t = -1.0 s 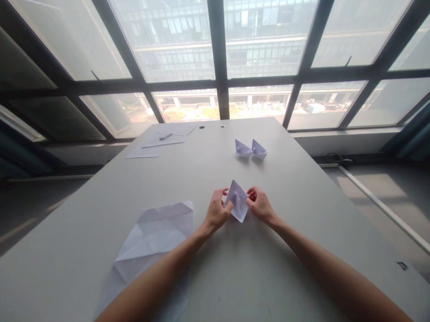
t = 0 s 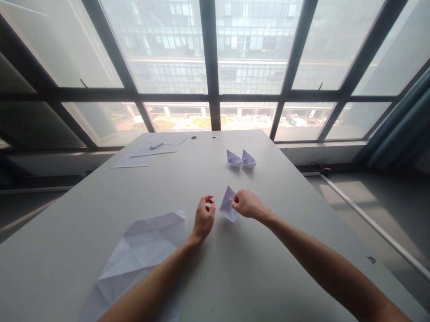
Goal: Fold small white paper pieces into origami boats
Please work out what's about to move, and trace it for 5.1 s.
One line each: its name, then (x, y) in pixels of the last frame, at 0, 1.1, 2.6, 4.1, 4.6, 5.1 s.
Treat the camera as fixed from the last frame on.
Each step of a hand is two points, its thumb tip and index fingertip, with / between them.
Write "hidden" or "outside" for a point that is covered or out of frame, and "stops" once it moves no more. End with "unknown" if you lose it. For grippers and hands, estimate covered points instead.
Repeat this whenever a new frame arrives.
white paper origami boat: (229, 205) (263, 158) stops
creased white paper sheet: (136, 267) (136, 267) (212, 234) (237, 230) stops
left hand: (213, 204)/(213, 198) (215, 204)/(214, 198) (203, 232)/(209, 215) (230, 230)/(227, 203) (229, 226)/(228, 207) (225, 219)/(228, 208)
right hand: (236, 204)/(237, 208) (266, 158)/(268, 159) (222, 241)/(216, 222) (246, 219)/(242, 202) (246, 217)/(242, 204) (248, 214)/(243, 208)

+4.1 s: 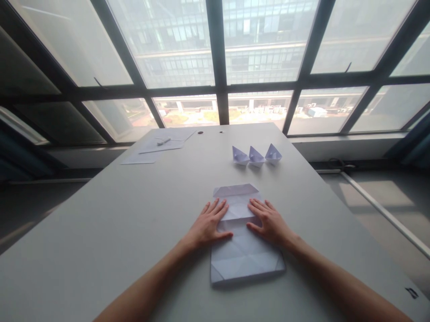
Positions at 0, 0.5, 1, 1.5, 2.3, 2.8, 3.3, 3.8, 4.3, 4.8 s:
creased white paper sheet: (242, 231) (241, 230) (240, 229) (239, 227) (240, 224) (239, 223) (236, 222) (242, 219) (239, 215) (239, 227)
left hand: (232, 235)/(230, 206) (231, 231)/(231, 209) (227, 223)/(231, 211) (225, 220)/(231, 214) (223, 219)/(228, 214) (222, 218)/(227, 215) (212, 206)/(214, 204) (228, 223)/(234, 213) (232, 228)/(236, 209) (236, 231)/(239, 223)
right hand: (249, 224)/(246, 205) (250, 222)/(247, 207) (252, 219)/(247, 211) (252, 216)/(248, 216) (255, 214)/(252, 217) (258, 214)/(253, 215) (261, 208)/(267, 188) (260, 206)/(260, 194) (262, 212)/(258, 198) (244, 231)/(241, 210)

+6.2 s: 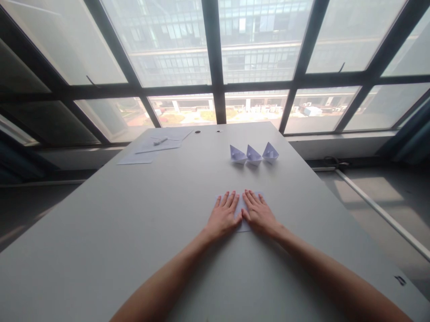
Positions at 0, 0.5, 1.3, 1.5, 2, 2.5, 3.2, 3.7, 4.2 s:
left hand: (242, 213)/(239, 195) (232, 208)/(225, 192) unknown
right hand: (244, 210)/(243, 194) (249, 206)/(253, 191) (245, 212)/(243, 196) (246, 211)/(243, 196) unknown

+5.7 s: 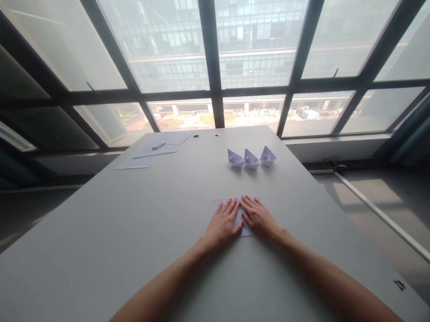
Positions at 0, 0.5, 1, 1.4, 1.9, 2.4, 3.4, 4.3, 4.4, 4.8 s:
right hand: (244, 215)/(239, 200) (244, 213)/(239, 200) (246, 211)/(246, 196) (242, 217)/(238, 201) (252, 207)/(253, 190) (241, 215)/(240, 199) (241, 210)/(243, 196) (241, 215)/(242, 199) stops

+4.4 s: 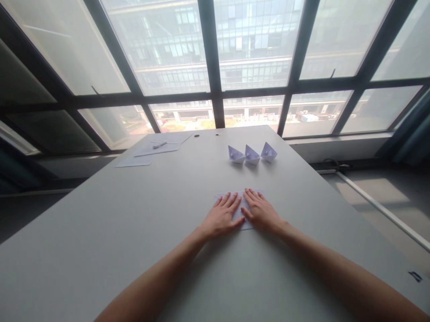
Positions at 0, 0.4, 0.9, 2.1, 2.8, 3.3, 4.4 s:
right hand: (243, 209)/(243, 193) (243, 209)/(243, 193) (243, 208)/(242, 194) (248, 205)/(245, 192) (244, 207)/(244, 193) (252, 201)/(258, 188) (251, 201)/(254, 187)

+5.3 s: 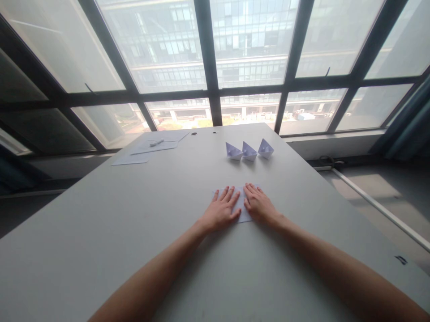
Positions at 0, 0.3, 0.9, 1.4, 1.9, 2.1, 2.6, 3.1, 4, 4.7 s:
right hand: (246, 200)/(243, 187) (248, 198)/(247, 186) (243, 201)/(240, 189) (248, 196)/(248, 185) (241, 203)/(239, 189) (243, 201)/(242, 188) (250, 195)/(253, 184) (241, 202)/(238, 188) (243, 199)/(241, 185) (246, 197)/(248, 185)

